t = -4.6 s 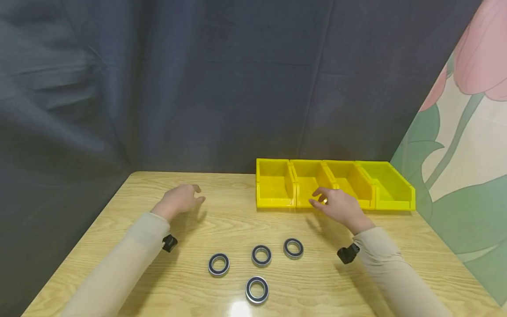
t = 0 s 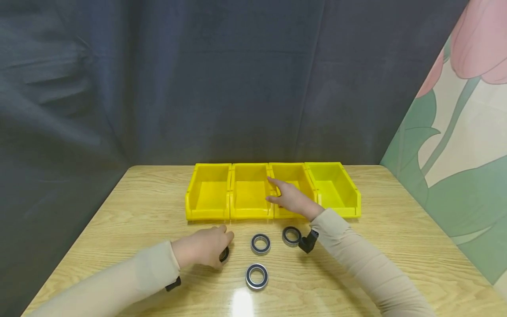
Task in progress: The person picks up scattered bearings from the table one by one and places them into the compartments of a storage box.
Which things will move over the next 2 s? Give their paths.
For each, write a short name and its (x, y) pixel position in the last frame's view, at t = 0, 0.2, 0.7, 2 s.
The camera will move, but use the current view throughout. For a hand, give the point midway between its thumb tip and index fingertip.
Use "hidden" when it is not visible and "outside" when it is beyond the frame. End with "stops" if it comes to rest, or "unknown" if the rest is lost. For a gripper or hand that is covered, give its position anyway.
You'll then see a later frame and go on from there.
black and silver bearing: (222, 254) (222, 254) (223, 253) (214, 166)
left hand: (231, 257) (231, 256) (231, 259) (223, 168)

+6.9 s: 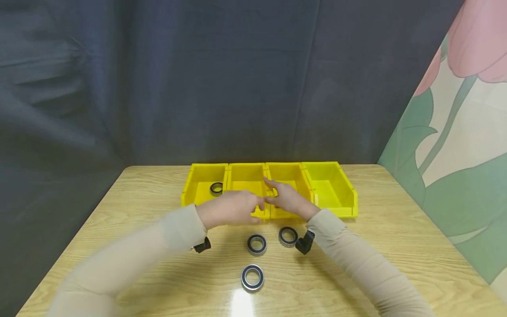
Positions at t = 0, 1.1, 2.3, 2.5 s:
black and silver bearing: (257, 244) (260, 246) (255, 188) (254, 172)
left hand: (267, 218) (268, 252) (266, 194) (265, 178)

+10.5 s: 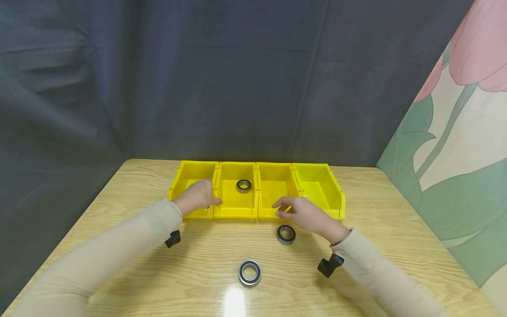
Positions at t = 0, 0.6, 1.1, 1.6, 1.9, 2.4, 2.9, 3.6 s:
black and silver bearing: (286, 234) (286, 234) (286, 234) (285, 235) (285, 235) (287, 236) (291, 205) (277, 155)
right hand: (280, 212) (282, 229) (284, 236) (285, 239) (285, 240) (289, 240) (290, 209) (277, 157)

